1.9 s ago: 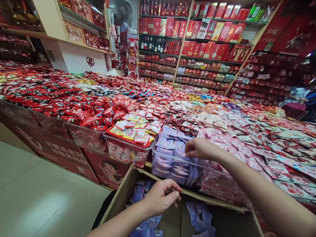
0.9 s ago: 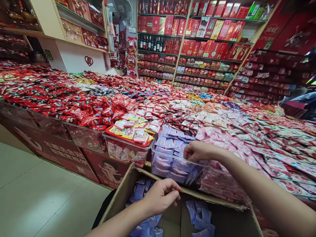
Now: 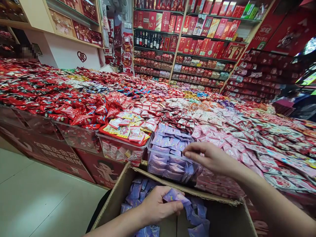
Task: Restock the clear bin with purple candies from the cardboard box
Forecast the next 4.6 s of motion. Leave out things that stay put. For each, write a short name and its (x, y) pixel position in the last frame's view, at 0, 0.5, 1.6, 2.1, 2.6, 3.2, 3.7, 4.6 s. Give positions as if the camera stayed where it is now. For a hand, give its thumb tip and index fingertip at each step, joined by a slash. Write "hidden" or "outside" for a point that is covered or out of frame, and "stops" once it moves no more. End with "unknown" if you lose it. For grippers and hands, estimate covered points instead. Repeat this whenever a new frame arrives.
left hand: (185, 205)/(185, 203) (183, 207)/(183, 205) (183, 207)/(179, 208) unknown
right hand: (184, 157)/(182, 160) (170, 152)/(175, 168) (169, 161)/(178, 168) (163, 149)/(170, 168) (166, 149)/(171, 170) (168, 150)/(172, 167) (167, 157)/(179, 164) (168, 155)/(176, 167)

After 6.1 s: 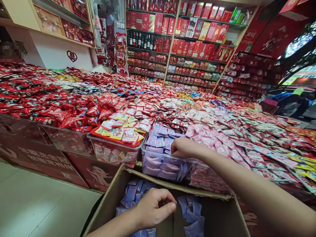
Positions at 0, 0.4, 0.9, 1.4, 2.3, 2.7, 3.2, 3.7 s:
left hand: (175, 207)/(177, 210) (174, 207)/(177, 208) (174, 208)/(177, 210) (174, 211)/(178, 210) (173, 211)/(177, 210) (171, 199)/(175, 197) (163, 176)/(160, 168) (162, 175)/(159, 169)
right hand: (175, 155)/(174, 157) (175, 154)/(174, 155) (176, 154)/(174, 155) (171, 152)/(173, 153) (159, 156)/(155, 152) (157, 152)/(154, 153) (159, 154)/(157, 154) (158, 153)/(158, 156)

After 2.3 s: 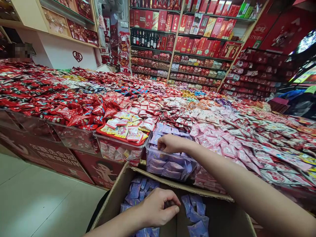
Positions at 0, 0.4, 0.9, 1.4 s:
left hand: (177, 209)/(182, 208) (175, 197)/(180, 196) (168, 175)/(164, 166) (166, 173)/(163, 167)

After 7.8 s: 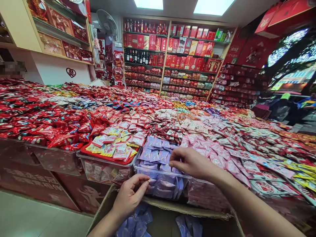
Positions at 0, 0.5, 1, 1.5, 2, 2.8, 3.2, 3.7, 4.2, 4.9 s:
small bunch of purple candy packets: hidden hidden (149, 234) (165, 220) outside outside outside (163, 224) (163, 228) (163, 227)
purple candy packet: hidden hidden hidden hidden (177, 223) (177, 210) (183, 167) hidden hidden hidden
left hand: (148, 184)/(151, 181) (149, 184)/(151, 181) (148, 186)/(151, 182) (167, 217)/(163, 180) (171, 223)/(176, 218) (171, 215)/(173, 225) (163, 207)/(167, 211) stops

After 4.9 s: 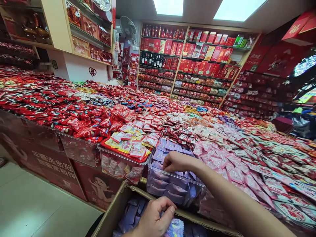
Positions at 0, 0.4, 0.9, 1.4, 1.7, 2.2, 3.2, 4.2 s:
small bunch of purple candy packets: (175, 229) (173, 226) (173, 230) (173, 232) (174, 232) (173, 232) outside outside
purple candy packet: hidden hidden hidden hidden hidden hidden (183, 226) (188, 221)
left hand: (174, 207)/(176, 214) (170, 203)/(167, 184) (172, 203)/(169, 185) (174, 208)/(174, 196) (174, 208)/(176, 199) (174, 208)/(176, 203) (187, 227)/(181, 221) (174, 203)/(185, 236)
right hand: (167, 171)/(163, 171) (171, 171)/(170, 172) (170, 171)/(169, 172) (169, 171)/(166, 171) (176, 173)/(173, 171) (179, 174)/(177, 175) (193, 226)/(191, 230) (200, 236)/(195, 224)

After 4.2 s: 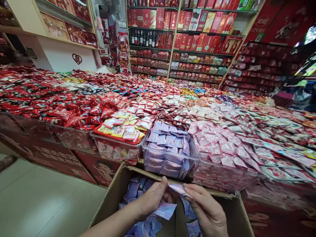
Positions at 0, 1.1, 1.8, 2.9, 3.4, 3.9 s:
small bunch of purple candy packets: (165, 210) (167, 210) (163, 202) (164, 199) (164, 198) (173, 188)
left hand: (167, 177)/(177, 202) (173, 188)/(178, 186) (168, 183)/(171, 183) (169, 185)/(171, 187) (168, 180)/(170, 184) (175, 193)/(174, 182)

